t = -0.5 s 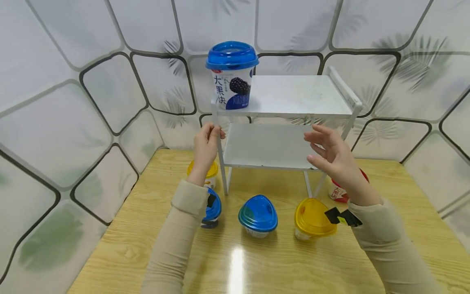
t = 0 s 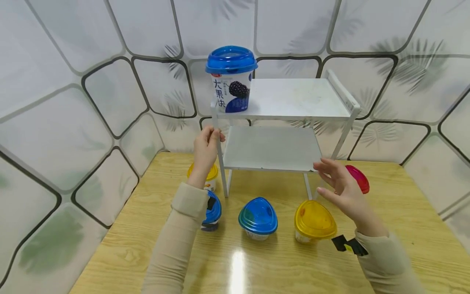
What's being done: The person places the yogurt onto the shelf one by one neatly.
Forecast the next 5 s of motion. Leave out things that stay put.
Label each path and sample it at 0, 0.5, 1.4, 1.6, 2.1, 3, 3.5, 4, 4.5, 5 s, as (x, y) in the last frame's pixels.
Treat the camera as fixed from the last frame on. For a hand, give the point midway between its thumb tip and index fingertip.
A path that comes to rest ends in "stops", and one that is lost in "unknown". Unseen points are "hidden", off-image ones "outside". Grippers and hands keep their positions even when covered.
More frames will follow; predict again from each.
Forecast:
right hand: (317, 175) (327, 191) (327, 208) (326, 211) (324, 217) (321, 223) (313, 228) (311, 227) stops

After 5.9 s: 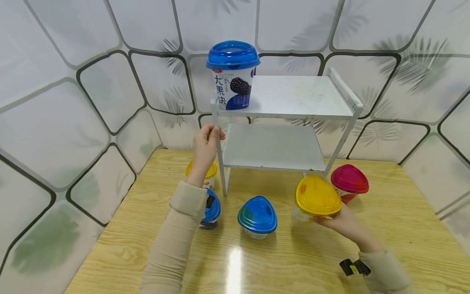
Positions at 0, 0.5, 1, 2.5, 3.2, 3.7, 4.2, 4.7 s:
yellow-lidded mango yogurt cup: (316, 200) (322, 180) (326, 158) (339, 91) (323, 78) (311, 80) (304, 81) (300, 76)
right hand: (312, 206) (316, 188) (320, 166) (330, 95) (315, 84) (306, 84) (302, 81) (301, 76)

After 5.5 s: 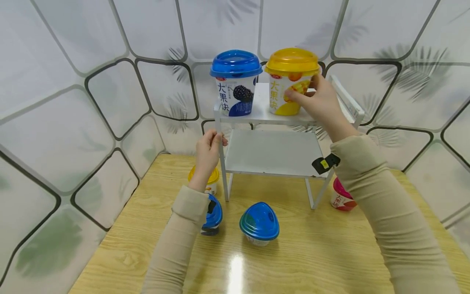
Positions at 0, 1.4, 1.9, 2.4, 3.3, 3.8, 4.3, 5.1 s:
right hand: (291, 84) (314, 88) (324, 105) (322, 132) (314, 177) (325, 182) (348, 188) (371, 196)

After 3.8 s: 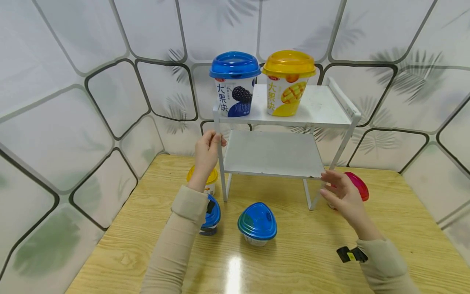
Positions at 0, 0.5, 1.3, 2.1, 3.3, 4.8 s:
right hand: (323, 182) (345, 188) (368, 197) (368, 198) (348, 195) (348, 190)

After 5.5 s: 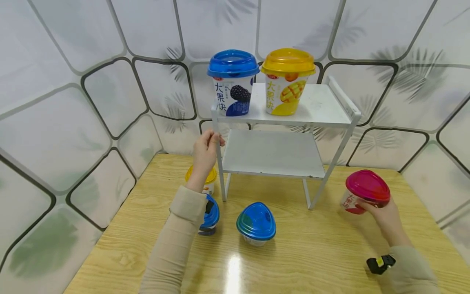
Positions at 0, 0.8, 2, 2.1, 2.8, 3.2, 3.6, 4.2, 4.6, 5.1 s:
pink-lidded strawberry yogurt cup: (363, 192) (365, 185) (359, 155) (362, 145) (364, 93) (354, 85) (348, 85) (343, 86) stops
right hand: (364, 190) (365, 187) (356, 158) (358, 149) (361, 96) (351, 87) (346, 85) (341, 83) (343, 83) (357, 124)

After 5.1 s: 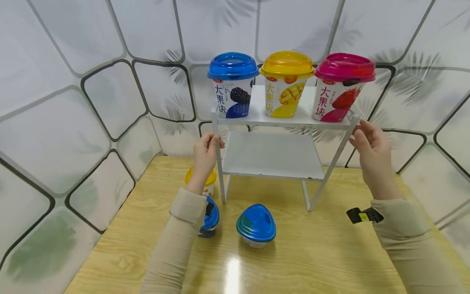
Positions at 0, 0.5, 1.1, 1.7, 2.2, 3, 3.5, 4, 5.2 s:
blue-lidded yogurt cup with green patch: (256, 225) (256, 225) (256, 225) (256, 225) (256, 225) (257, 226) (257, 226) (262, 226) (273, 199)
left hand: (219, 138) (220, 137) (220, 137) (220, 156) (242, 195) (250, 227) (258, 225) (262, 225) (273, 195)
right hand: (356, 125) (339, 138) stops

